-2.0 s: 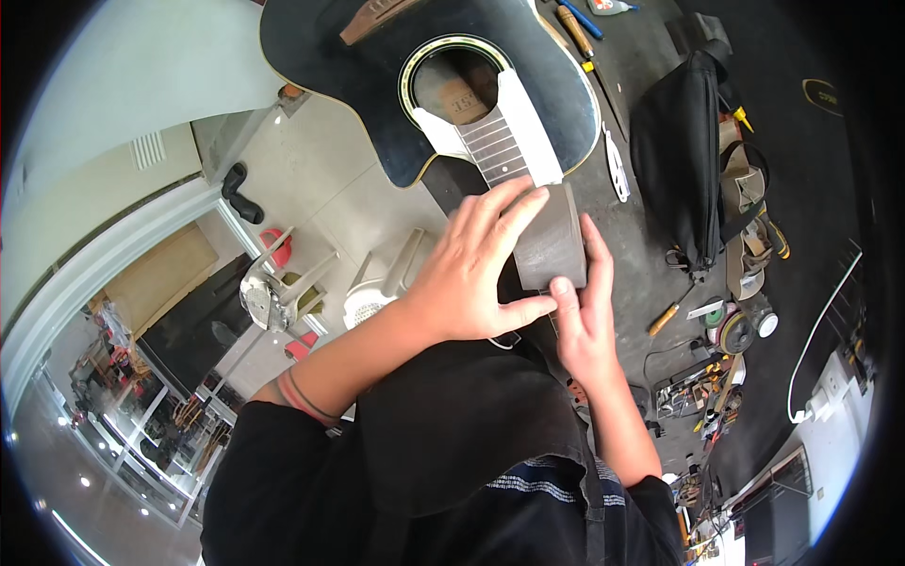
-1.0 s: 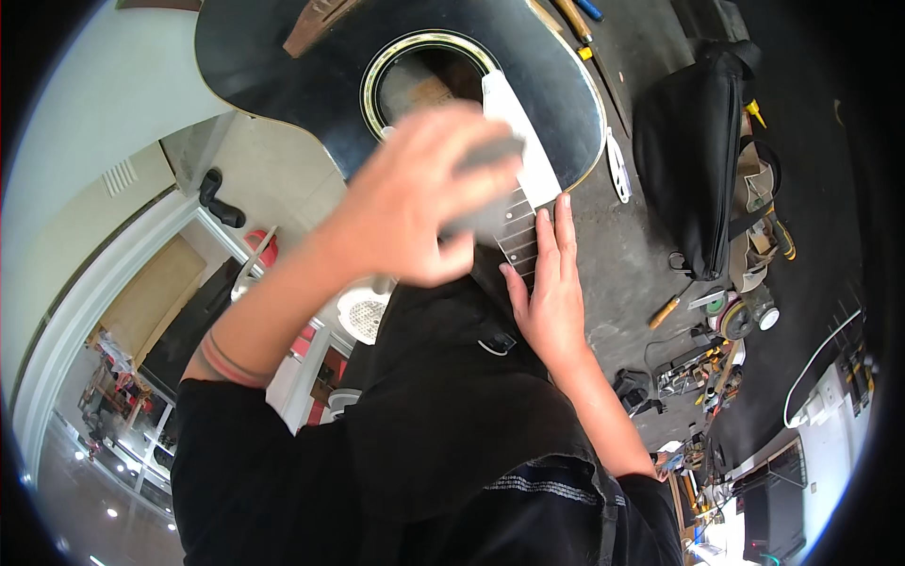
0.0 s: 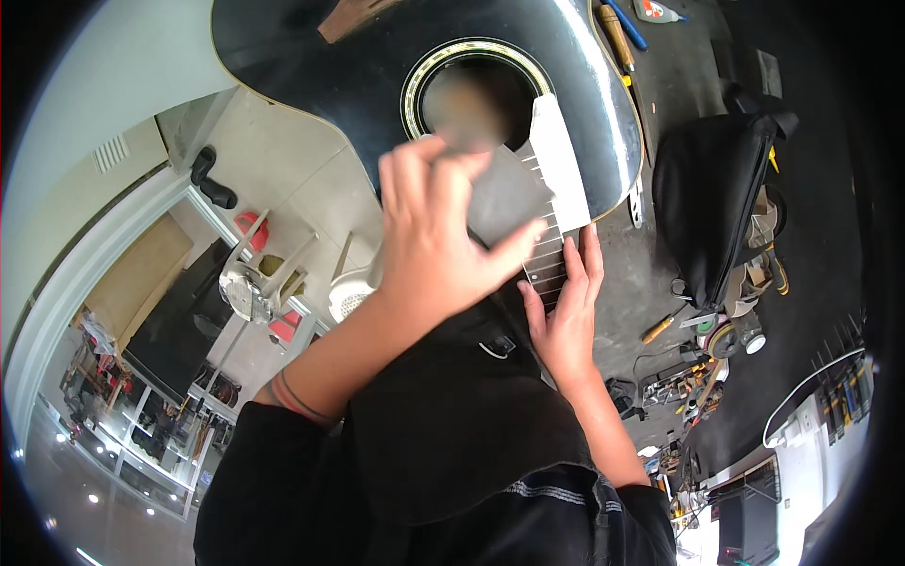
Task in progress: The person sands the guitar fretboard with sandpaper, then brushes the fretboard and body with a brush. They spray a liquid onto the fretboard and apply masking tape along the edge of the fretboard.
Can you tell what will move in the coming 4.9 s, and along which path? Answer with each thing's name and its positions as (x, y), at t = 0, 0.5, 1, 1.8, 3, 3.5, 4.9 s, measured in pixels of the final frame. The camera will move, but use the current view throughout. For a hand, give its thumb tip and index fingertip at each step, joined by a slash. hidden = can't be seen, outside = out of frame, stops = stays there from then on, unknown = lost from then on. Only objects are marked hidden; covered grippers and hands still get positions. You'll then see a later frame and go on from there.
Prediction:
gray sanding block: (498, 195) (533, 234) (491, 190) (521, 203) (516, 214) (531, 237) (537, 237)
left hand: (519, 224)/(478, 149) (558, 272)/(507, 203) (529, 227)/(465, 162) (557, 233)/(485, 179) (531, 237)/(508, 197) (552, 248)/(519, 205) (552, 247)/(522, 203)
right hand: (530, 286)/(572, 236) (528, 285)/(570, 237) (528, 280)/(568, 232) (525, 278)/(567, 227) (549, 340)/(584, 305) (549, 337)/(583, 305) (545, 339)/(577, 304)

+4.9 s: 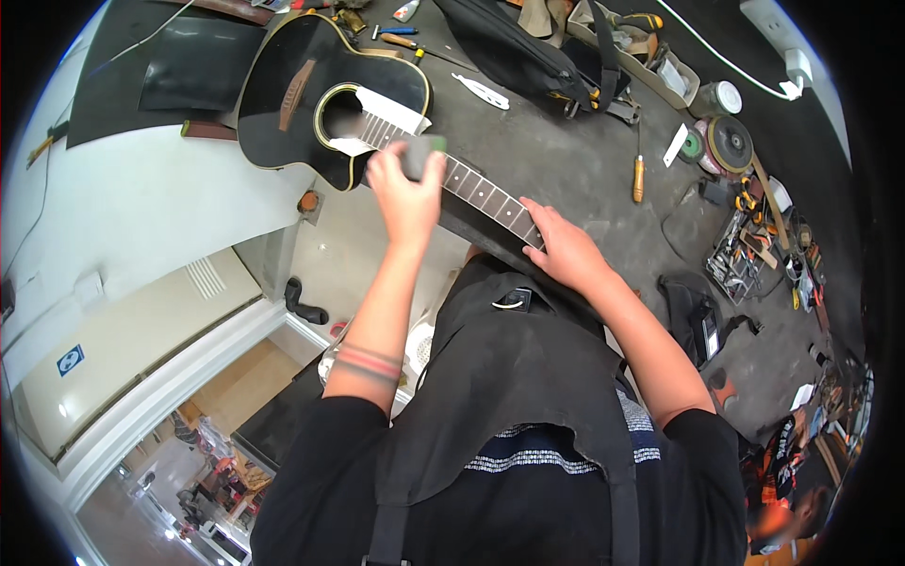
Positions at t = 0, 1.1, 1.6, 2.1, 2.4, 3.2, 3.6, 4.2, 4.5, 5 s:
gray sanding block: (421, 156) (406, 158) (477, 196) (534, 246) (458, 190) (563, 272) (416, 161) (406, 156) (498, 197) (429, 170)
left hand: (432, 154)/(397, 143) (434, 169)/(395, 155) (493, 212)/(462, 183) (541, 274)/(534, 237) (485, 212)/(464, 181) (560, 299)/(568, 254) (433, 188)/(436, 155) (452, 181)/(441, 149) (506, 218)/(509, 185) (455, 189)/(445, 161)
right hand: (530, 251)/(526, 200) (574, 284)/(581, 247) (573, 285)/(585, 255) (575, 284)/(588, 256) (571, 287)/(586, 259) (581, 280)/(584, 256) (568, 282)/(585, 256) (569, 282)/(588, 256) (569, 281)/(589, 256) (575, 289)/(591, 256)

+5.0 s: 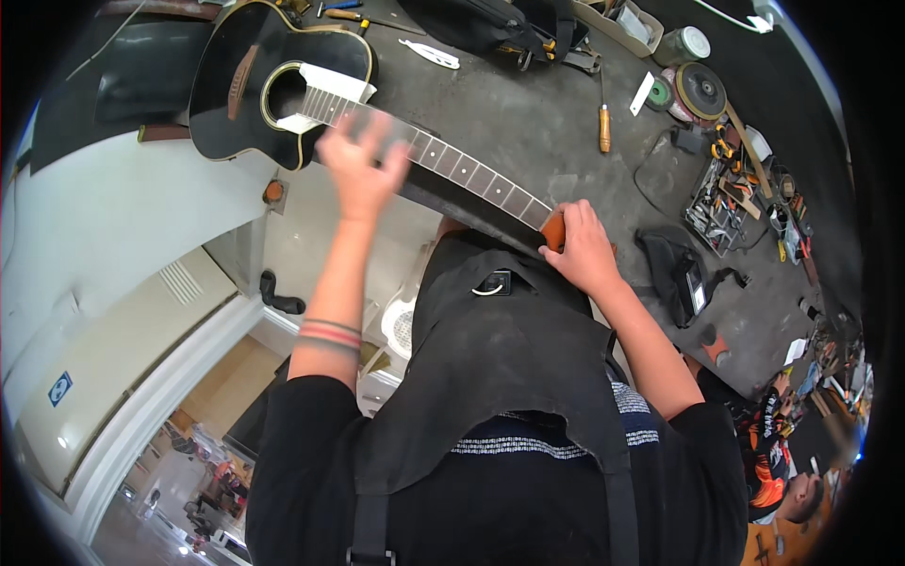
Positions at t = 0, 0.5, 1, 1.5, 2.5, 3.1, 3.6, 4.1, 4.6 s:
gray sanding block: (379, 137) (364, 139) (361, 118) (355, 125) (542, 229) (439, 168) (500, 200) (386, 126) (351, 107)
left hand: (408, 154)/(394, 126) (414, 151)/(393, 121) (380, 140)/(363, 121) (399, 141)/(400, 119) (526, 239)/(542, 227) (481, 191)/(488, 173) (479, 204)/(498, 185) (389, 153)/(401, 125) (350, 121)/(350, 91)
right hand: (548, 249)/(561, 212) (560, 249)/(566, 213) (560, 249)/(566, 212) (565, 249)/(567, 213) (567, 251)/(568, 213) (567, 249)/(568, 212) (567, 250)/(569, 213) (575, 256)/(578, 218) (579, 258)/(583, 219)

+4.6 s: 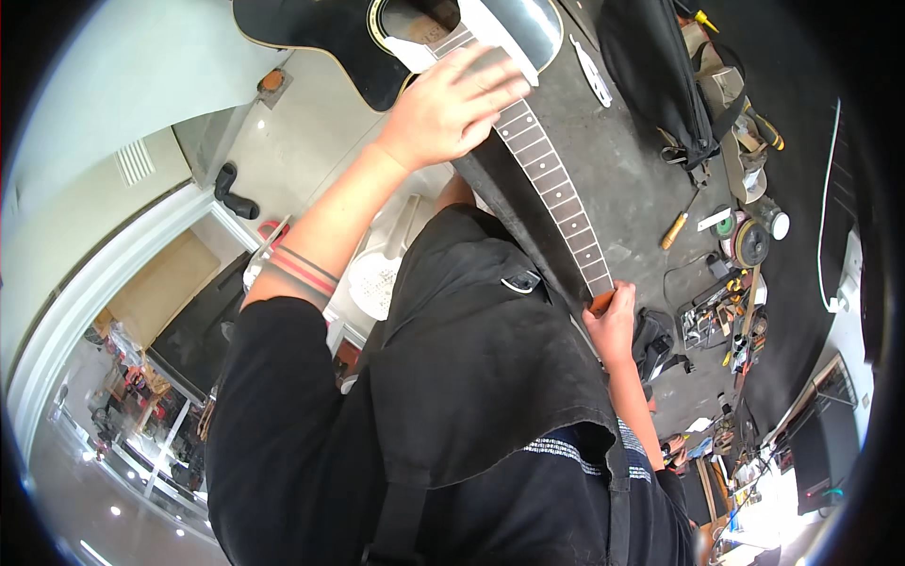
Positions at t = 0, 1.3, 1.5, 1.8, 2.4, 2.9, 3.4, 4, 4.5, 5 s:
gray sanding block: (491, 76) (593, 256) (505, 111) (598, 269) (521, 135) (423, 32) (414, 118) (428, 102) (464, 85) (508, 71)
left hand: (477, 89)/(505, 61) (574, 250)/(597, 243) (515, 136)/(539, 117) (579, 269)/(611, 267) (536, 176)/(568, 154) (426, 49)/(425, 9) (375, 106)/(440, 90) (377, 50)/(469, 89) (446, 57)/(479, 45) (460, 18)/(550, 75)
right hand: (590, 308)/(612, 283) (584, 298)/(608, 274) (582, 301)/(609, 274) (582, 298)/(613, 271) (576, 293)/(611, 271) (580, 291)/(619, 269) (540, 202)/(568, 182) (505, 137)/(539, 116) (571, 243)/(599, 232) (581, 270)/(607, 261)

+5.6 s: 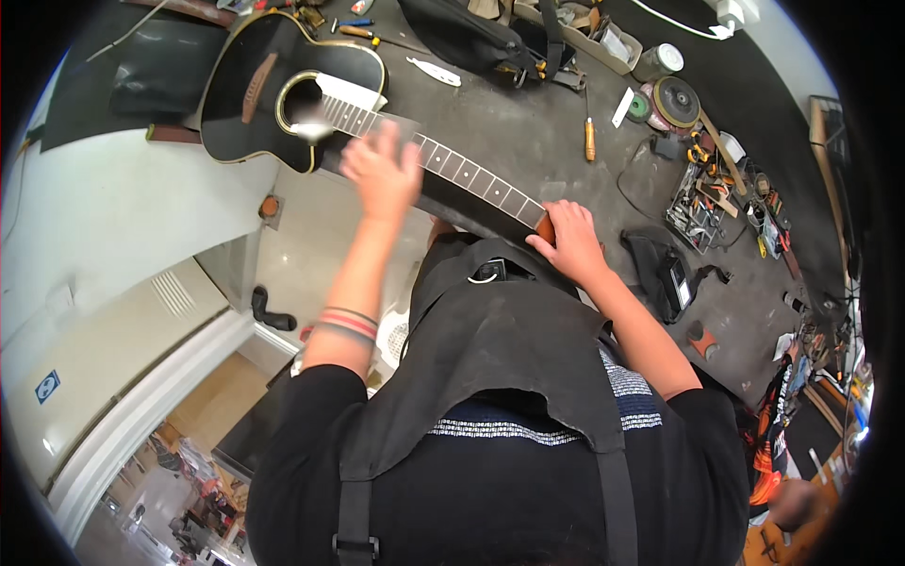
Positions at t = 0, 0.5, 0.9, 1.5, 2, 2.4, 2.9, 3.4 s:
gray sanding block: (396, 141) (499, 216) (527, 225) (399, 150) (450, 148) (376, 118) (328, 104) (328, 114)
left hand: (420, 156)/(400, 127) (495, 222)/(493, 194) (518, 239)/(519, 211) (429, 163)/(413, 145) (459, 172)/(453, 148) (394, 135)/(383, 115) (347, 109)/(327, 96) (356, 120)/(334, 109)
right hand: (535, 238)/(545, 207) (549, 248)/(548, 209) (551, 249)/(549, 209) (548, 247)/(547, 209) (546, 244)/(549, 208) (551, 246)/(554, 211) stops

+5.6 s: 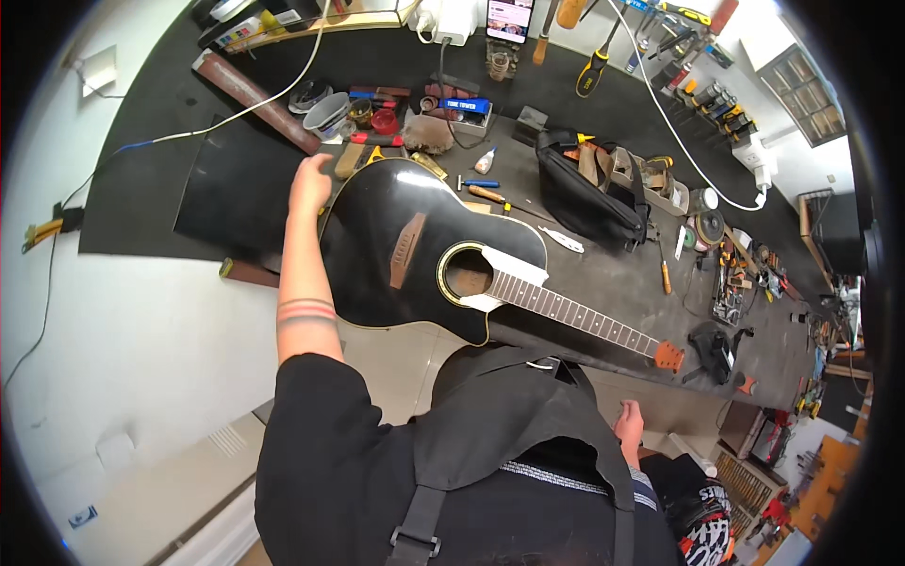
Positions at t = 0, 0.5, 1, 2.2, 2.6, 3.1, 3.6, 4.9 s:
paintbrush with yellow and black handle: (358, 156) (345, 154) (316, 161) (636, 362) (454, 274) (557, 301) (526, 328) (577, 342)
left hand: (319, 170)/(325, 153) (332, 158)/(336, 158) (283, 197)/(282, 192) (634, 360)/(638, 343) (451, 251)/(445, 248) (551, 285)/(543, 276) (515, 301)/(506, 282) (568, 317)/(562, 307)
right hand: (623, 407)/(624, 403) (602, 456)/(601, 453) (613, 370)/(618, 350) (641, 360)/(645, 336) (639, 360)/(648, 332) stops

